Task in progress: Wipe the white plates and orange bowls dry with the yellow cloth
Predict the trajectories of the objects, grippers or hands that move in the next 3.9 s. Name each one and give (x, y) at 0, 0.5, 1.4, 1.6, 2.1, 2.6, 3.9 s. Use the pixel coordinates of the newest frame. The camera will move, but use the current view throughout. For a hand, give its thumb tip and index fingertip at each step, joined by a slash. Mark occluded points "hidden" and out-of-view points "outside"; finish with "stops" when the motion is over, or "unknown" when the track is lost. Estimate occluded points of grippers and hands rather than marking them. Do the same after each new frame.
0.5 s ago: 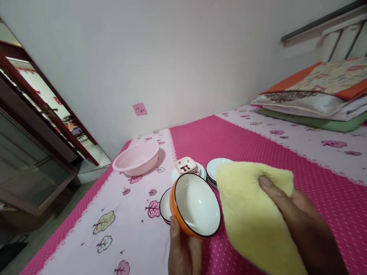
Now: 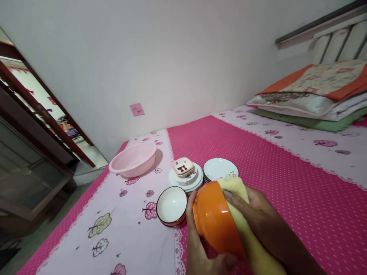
yellow cloth: (245, 222) (297, 215) (222, 215) (224, 204) (221, 202) (220, 194) (214, 198)
orange bowl with white inside: (218, 219) (220, 225) (220, 245) (220, 241) (219, 230) (205, 222) (189, 221)
left hand: (228, 260)/(186, 194) (183, 209)/(212, 202) (223, 239)/(229, 214) (212, 240)/(215, 208) (223, 236)/(206, 200) (195, 219)/(185, 200) (175, 217)/(165, 205)
right hand: (221, 188)/(216, 193) (297, 193)/(283, 186) (223, 215)/(210, 209) (222, 215)/(212, 210) (223, 202)/(211, 199) (215, 210)/(200, 195) (197, 207)/(193, 185)

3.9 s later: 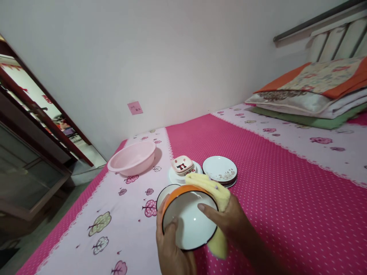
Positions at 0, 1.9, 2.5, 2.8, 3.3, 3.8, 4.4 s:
yellow cloth: (213, 195) hidden (230, 212) (230, 213) (226, 204) (233, 197) (230, 196)
orange bowl with white inside: (189, 218) (177, 208) (179, 213) (191, 219) (192, 218) (201, 219) (198, 219)
left hand: (175, 214)/(165, 202) (150, 205)/(159, 195) (146, 208)/(158, 194) (160, 201)/(172, 191) (164, 200)/(178, 192) (171, 206)/(188, 194) (168, 206)/(182, 193)

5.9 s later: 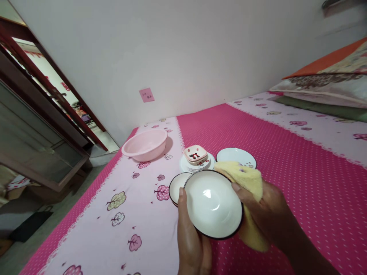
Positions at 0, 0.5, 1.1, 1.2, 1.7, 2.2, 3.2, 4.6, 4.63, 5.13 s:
yellow cloth: (248, 189) (248, 189) (252, 179) (251, 179) (257, 187) (280, 201) outside (348, 175) (339, 175) (237, 210)
orange bowl with white inside: (213, 204) (213, 204) (224, 208) (225, 206) (223, 205) (250, 213) (227, 151) (232, 153) stops
left hand: (183, 187)/(195, 180) (183, 187)/(194, 180) (194, 194)/(207, 185) (195, 194)/(206, 184) (206, 199)/(202, 187) (238, 209)/(237, 204) (223, 154)/(219, 153) unknown
right hand: (231, 181)/(226, 169) (232, 181)/(226, 169) (239, 178)/(232, 168) (238, 176)/(231, 168) (238, 184)/(229, 168) (260, 191)/(251, 185) outside outside/(346, 148) (354, 147)/(334, 150) (224, 191)/(222, 190)

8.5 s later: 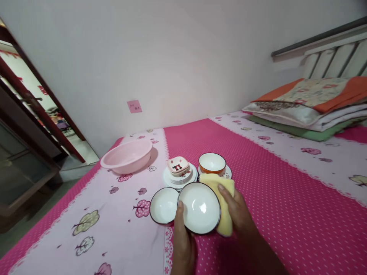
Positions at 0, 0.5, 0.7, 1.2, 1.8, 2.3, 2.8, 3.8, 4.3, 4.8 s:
yellow cloth: (222, 199) (229, 189) (228, 191) (241, 200) (224, 225) (201, 222) (209, 231) (184, 225) (179, 231) (179, 233)
orange bowl with white inside: (199, 208) (211, 208) (206, 212) (197, 205) (205, 209) (190, 202) (188, 206) (176, 201) (173, 206) (173, 207)
left hand: (182, 201)/(191, 195) (185, 202)/(196, 192) (181, 204)/(196, 194) (173, 205)/(179, 192) (199, 214)/(192, 191) (178, 205)/(183, 192) (178, 215)/(174, 188) (161, 202)/(172, 195) (159, 203)/(169, 197) (159, 204)/(169, 199)
right hand: (217, 185)/(214, 183) (221, 186)/(219, 181) (224, 188)/(217, 181) (246, 180)/(242, 182) (211, 195)/(211, 193) (203, 233)/(188, 211) (190, 229)/(188, 209) (183, 228)/(174, 221) (177, 236)/(171, 227) (178, 237)/(173, 228)

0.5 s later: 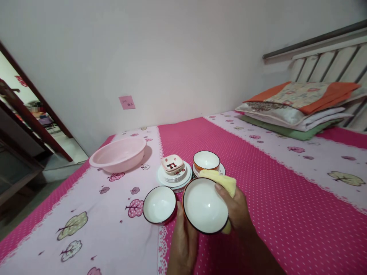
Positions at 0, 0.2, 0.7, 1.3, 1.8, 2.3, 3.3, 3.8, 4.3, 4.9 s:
yellow cloth: (224, 186) (223, 188) (235, 197) (219, 221) (196, 219) (204, 229) (179, 223) (174, 230) (173, 232) (176, 229)
orange bowl with white inside: (206, 205) (201, 210) (192, 203) (200, 207) (185, 200) (183, 204) (172, 200) (168, 205) stops
left hand: (180, 200)/(190, 190) (175, 202)/(190, 192) (168, 203)/(174, 190) (194, 212)/(187, 189) (173, 204)/(177, 190) (173, 214)/(169, 186) (155, 201)/(167, 194) (153, 202)/(163, 196) (153, 203)/(163, 197) (152, 204)/(163, 194)
right hand: (215, 183)/(214, 178) (219, 185)/(212, 179) (240, 177)/(236, 179) (205, 193)/(206, 191) (198, 231)/(183, 209) (185, 227)/(183, 207) (178, 226)/(169, 220) (171, 235)/(166, 226) (173, 235)/(167, 227) (172, 234)/(166, 221)

